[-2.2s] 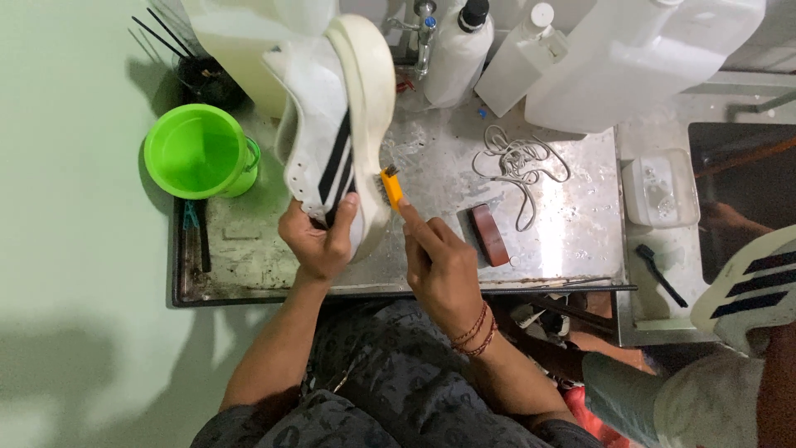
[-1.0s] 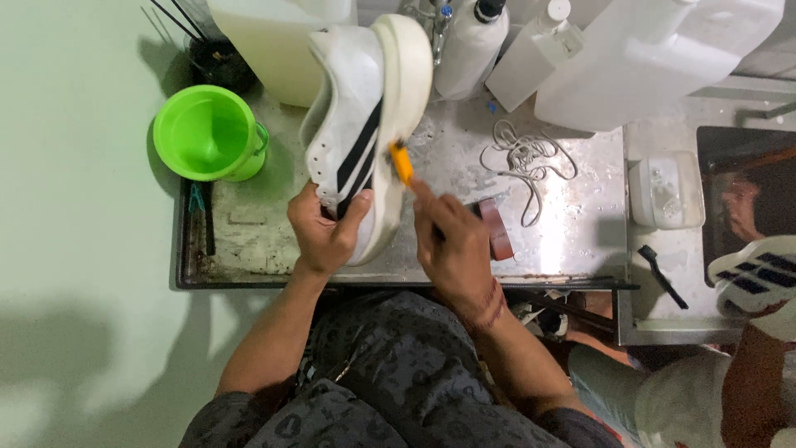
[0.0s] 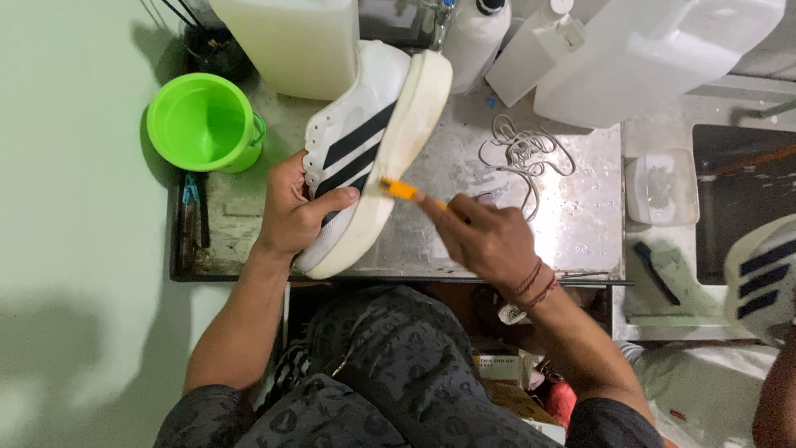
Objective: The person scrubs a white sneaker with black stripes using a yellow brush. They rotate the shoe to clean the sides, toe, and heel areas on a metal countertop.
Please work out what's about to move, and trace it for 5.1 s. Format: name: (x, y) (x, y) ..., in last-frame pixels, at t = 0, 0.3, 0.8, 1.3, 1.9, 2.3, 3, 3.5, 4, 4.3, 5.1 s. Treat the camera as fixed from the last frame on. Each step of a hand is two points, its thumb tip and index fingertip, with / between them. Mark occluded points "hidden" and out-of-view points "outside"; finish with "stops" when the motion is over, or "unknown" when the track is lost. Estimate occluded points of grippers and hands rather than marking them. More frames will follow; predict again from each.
white sneaker with black stripes: (369, 157) (368, 170) (365, 163) (369, 159) (373, 161) (371, 159) (375, 156) (374, 155) (376, 143) (370, 140) (372, 130)
yellow scrub brush: (405, 192) (406, 188) (408, 177) (428, 153) (435, 145) (410, 175) (440, 144) (419, 183) (402, 210) stops
left hand: (361, 191)/(350, 161) (360, 193)/(352, 167) (362, 185)/(350, 164) (365, 178)/(357, 157) (366, 185)/(359, 161) (361, 183)/(356, 156) (365, 185)/(358, 157) (364, 185)/(359, 155) (358, 181)/(353, 158) (353, 175)/(347, 155) (365, 163)/(355, 136)
right hand: (445, 215)/(418, 197) (448, 210)/(420, 195) (433, 197)/(419, 182) (450, 179)/(435, 168) (456, 176)/(442, 159) (434, 200)/(417, 182) (462, 171)/(448, 150) (451, 200)/(434, 187) (437, 224)/(411, 210) (435, 228)/(415, 211) (429, 226)/(405, 206)

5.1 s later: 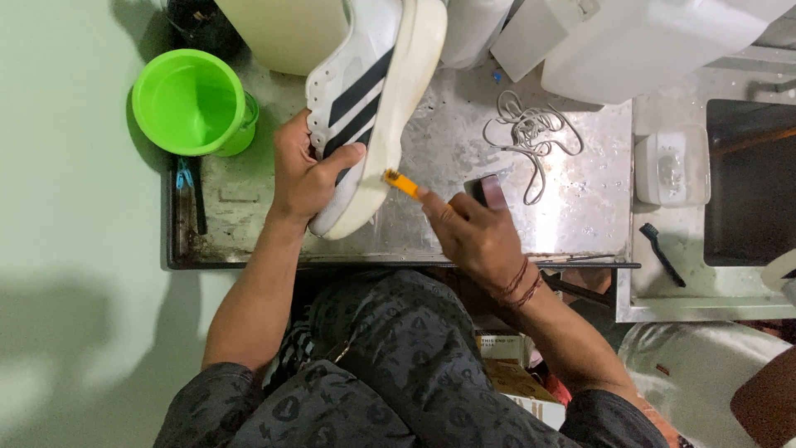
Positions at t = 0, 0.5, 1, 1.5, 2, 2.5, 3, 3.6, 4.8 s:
white sneaker with black stripes: (371, 106) (365, 100) (363, 106) (361, 106) (370, 117) (381, 152) (377, 160) (379, 163) (384, 172)
yellow scrub brush: (408, 187) (408, 188) (409, 198) (398, 212) (400, 216) (417, 188) (451, 133) (459, 132) (452, 165)
left hand: (365, 142)/(353, 113) (365, 129)/(357, 110) (366, 128)/(356, 107) (363, 129)/(354, 110) (365, 142)/(358, 122) (369, 175)/(350, 148) (366, 184)/(364, 158) (361, 202)/(356, 177) (352, 206)/(353, 196)
right hand: (434, 209)/(408, 189) (431, 211)/(411, 188) (431, 217)/(408, 197) (426, 234)/(408, 222) (433, 236)/(410, 222) (445, 206)/(431, 199) (469, 163)/(458, 142) (480, 163)/(471, 147) (472, 189)/(462, 176)

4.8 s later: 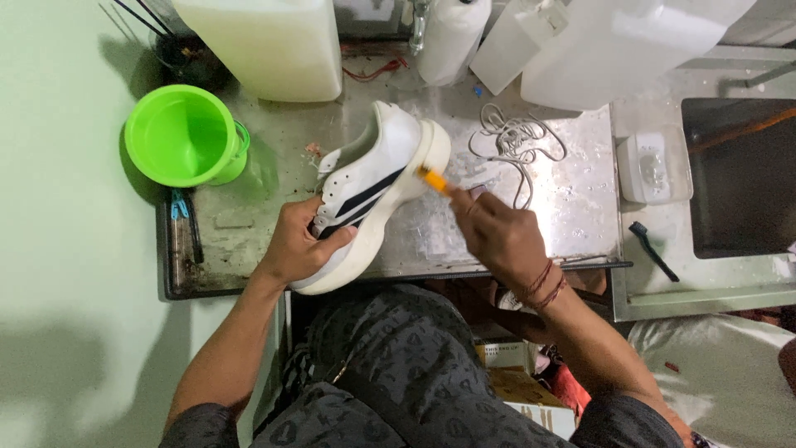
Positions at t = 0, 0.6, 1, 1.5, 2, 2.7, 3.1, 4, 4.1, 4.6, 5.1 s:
white sneaker with black stripes: (373, 193) (370, 183) (384, 160) (380, 165) (381, 167) (395, 151) (369, 141) (381, 153) (376, 152) (392, 152) (391, 168)
yellow scrub brush: (438, 183) (492, 145) (443, 168) (442, 159) (452, 144) (425, 197) (475, 190) (518, 192) (515, 193) (469, 188) (466, 174)
left hand: (344, 228)/(344, 218) (346, 221)/(342, 217) (376, 217)/(379, 201) (376, 219)/(382, 211) (367, 218)/(377, 210) (386, 200)/(381, 196) (367, 154)/(356, 148) (356, 134)/(354, 116) (360, 139)/(354, 117) (417, 180)/(400, 153) (437, 200)/(430, 191)
right hand: (459, 205)/(448, 193) (502, 171)/(496, 153) (446, 202)/(441, 185) (441, 193)/(440, 173) (451, 178)/(450, 157) (429, 224)/(429, 203) (479, 213)/(476, 204) (519, 216)/(519, 205) (517, 216)/(515, 205) (473, 210)/(478, 193) (476, 207)/(473, 189)

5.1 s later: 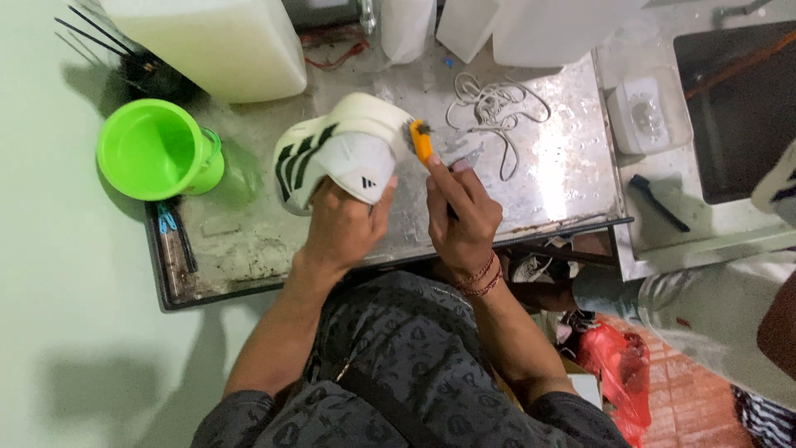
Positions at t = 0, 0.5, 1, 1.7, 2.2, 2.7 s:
white sneaker with black stripes: (341, 149) (327, 153) (343, 152) (345, 152) (369, 164) (344, 161)
yellow scrub brush: (423, 146) (409, 156) (414, 149) (435, 184) (459, 191) (590, 142)
left hand: (393, 176)/(386, 168) (388, 175)/(378, 184) (381, 186)/(378, 193) (327, 180)/(342, 187) (376, 178)/(366, 173) (358, 217)/(353, 205)
right hand: (439, 179)/(430, 160) (421, 193)/(414, 172) (426, 187)/(419, 165) (444, 206)/(443, 185) (462, 217)/(466, 198) (599, 160)/(595, 156)

